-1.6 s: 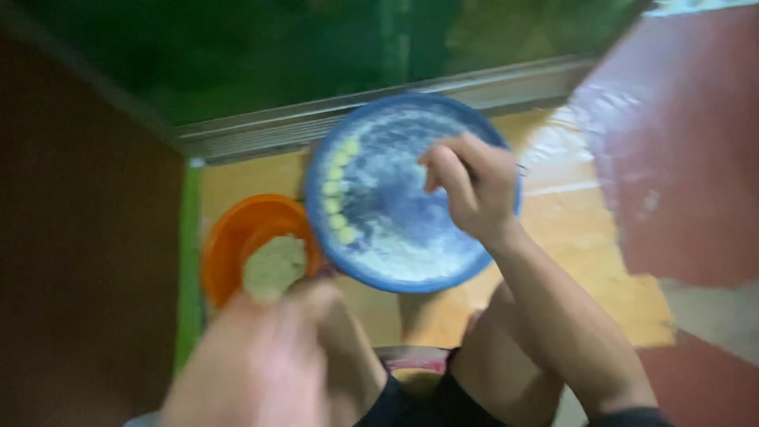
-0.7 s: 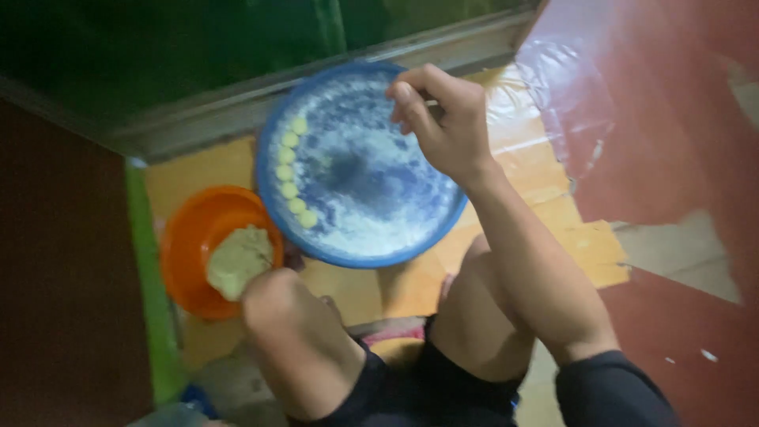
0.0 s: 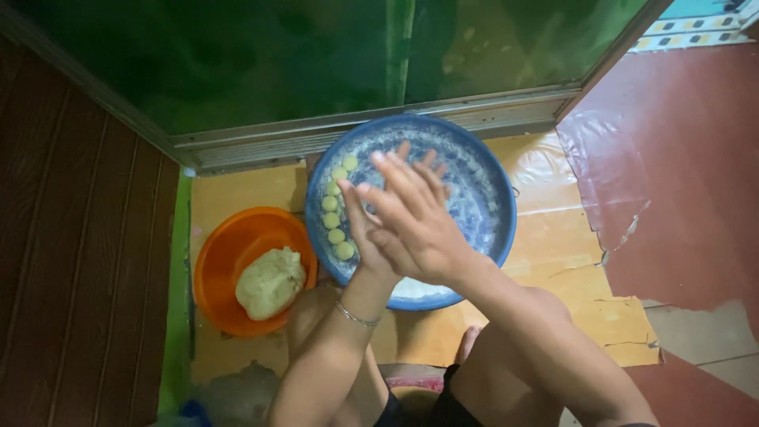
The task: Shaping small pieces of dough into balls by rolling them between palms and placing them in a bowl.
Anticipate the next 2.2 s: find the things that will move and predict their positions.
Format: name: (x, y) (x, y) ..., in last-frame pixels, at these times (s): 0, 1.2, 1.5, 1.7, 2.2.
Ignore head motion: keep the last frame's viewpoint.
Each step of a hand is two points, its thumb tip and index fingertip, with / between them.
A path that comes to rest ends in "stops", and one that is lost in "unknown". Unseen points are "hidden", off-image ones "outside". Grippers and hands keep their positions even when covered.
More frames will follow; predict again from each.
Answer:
left hand: (338, 176)/(398, 141) (338, 198)/(412, 155) (321, 204)/(402, 159) (329, 203)/(408, 157) (322, 198)/(404, 156)
right hand: (372, 239)/(355, 191) (367, 284)/(318, 274) (377, 248)/(348, 222) (355, 263)/(323, 249) (377, 234)/(346, 208)

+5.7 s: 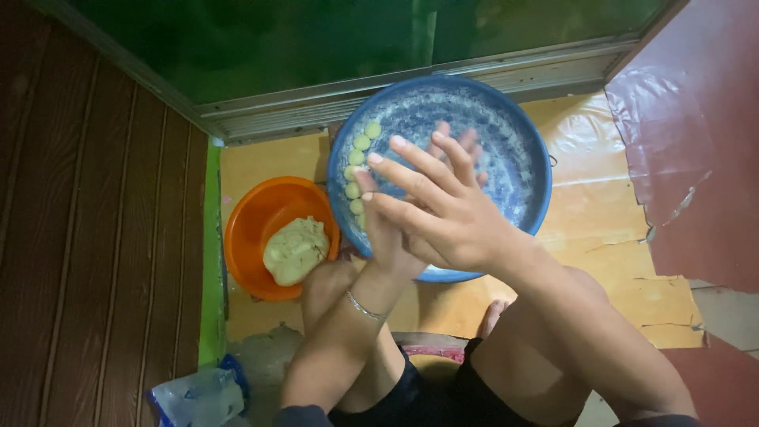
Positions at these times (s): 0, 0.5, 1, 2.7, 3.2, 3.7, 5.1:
left hand: (364, 172)/(435, 137) (345, 174)/(428, 134) (357, 172)/(443, 136) (349, 164)/(443, 126) (345, 168)/(415, 129) (372, 172)/(448, 141) (364, 173)/(436, 134)
right hand: (386, 245)/(342, 224) (372, 254)/(336, 233) (394, 210)/(370, 192) (451, 217)/(402, 166) (386, 245)/(358, 199) (394, 224)/(370, 190) (377, 255)/(343, 219)

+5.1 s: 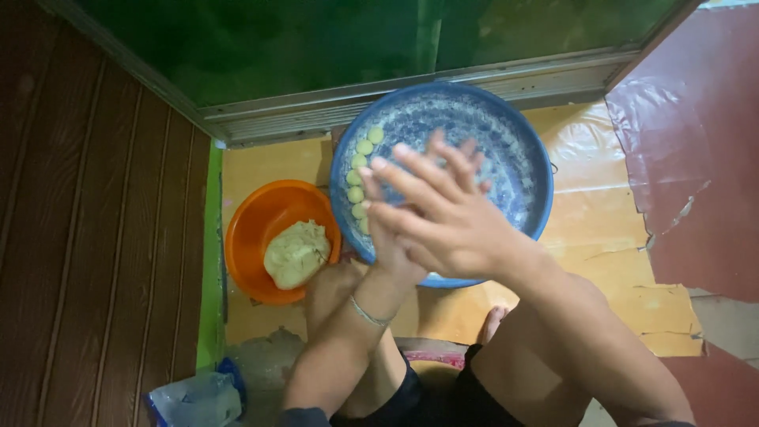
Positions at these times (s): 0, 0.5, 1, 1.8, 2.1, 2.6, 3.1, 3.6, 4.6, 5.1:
left hand: (370, 177)/(442, 140) (376, 182)/(444, 146) (343, 178)/(429, 130) (345, 183)/(417, 134) (345, 178)/(435, 142) (363, 175)/(444, 147) (349, 180)/(442, 138) (339, 170)/(422, 132) (336, 174)/(427, 133) (373, 185)/(440, 160)
right hand: (381, 258)/(348, 222) (402, 229)/(370, 195) (394, 235)/(364, 218) (387, 250)/(346, 234) (396, 214)/(370, 191) (380, 251)/(352, 230) (394, 222)/(370, 207) (375, 246)/(350, 223) (373, 229)/(346, 222) (394, 235)/(362, 210)

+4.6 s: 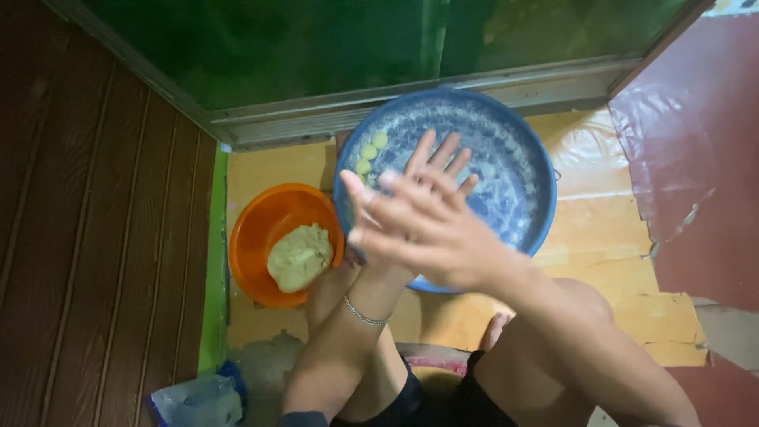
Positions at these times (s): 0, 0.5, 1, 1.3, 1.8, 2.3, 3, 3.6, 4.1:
left hand: (341, 171)/(433, 132) (378, 183)/(446, 159) (364, 171)/(445, 144) (342, 165)/(437, 131) (363, 173)/(448, 143) (361, 174)/(455, 141) (360, 177)/(456, 142) (370, 179)/(453, 145) (345, 172)/(445, 133)
right hand: (377, 227)/(351, 220) (398, 234)/(366, 208) (409, 256)/(375, 190) (512, 203)/(442, 125) (403, 220)/(381, 187) (391, 209)/(379, 195) (398, 228)/(386, 201) (388, 248)/(365, 230) (395, 233)/(376, 208)

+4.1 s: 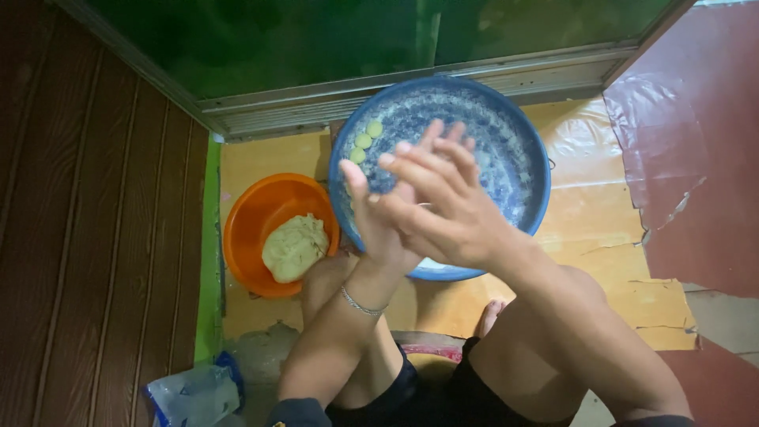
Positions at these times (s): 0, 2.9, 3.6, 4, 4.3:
left hand: (340, 166)/(441, 126) (350, 169)/(454, 138) (357, 167)/(449, 142) (364, 168)/(454, 144) (388, 240)/(393, 173)
right hand: (390, 227)/(371, 202) (399, 226)/(384, 205) (460, 246)/(387, 164) (447, 243)/(384, 157) (452, 197)/(416, 150)

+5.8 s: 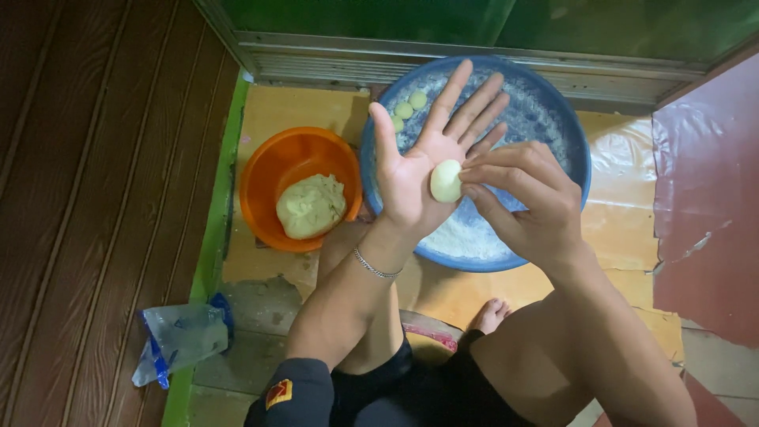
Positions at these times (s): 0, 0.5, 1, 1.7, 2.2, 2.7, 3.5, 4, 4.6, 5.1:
small pale dough ball: (447, 180) (454, 186) (447, 185) (472, 207) (489, 223) (460, 204) (477, 61) (442, 95) (429, 84) (428, 87)
left hand: (372, 109)/(469, 65) (387, 117)/(482, 73) (369, 104)/(479, 69) (431, 145)/(513, 129) (437, 136)/(539, 138) (388, 123)/(494, 96) (466, 160)/(478, 135) (482, 256)/(478, 216) (485, 280)/(490, 237) (491, 268)/(491, 246)
right hand: (465, 188)/(466, 177) (474, 178)/(479, 180) (534, 180)/(525, 179) (492, 237)/(438, 154) (587, 184)/(543, 117) (460, 235)/(513, 126) (474, 77)/(493, 27) (444, 106)/(443, 76) (438, 96)/(434, 68) (432, 101)/(431, 71)

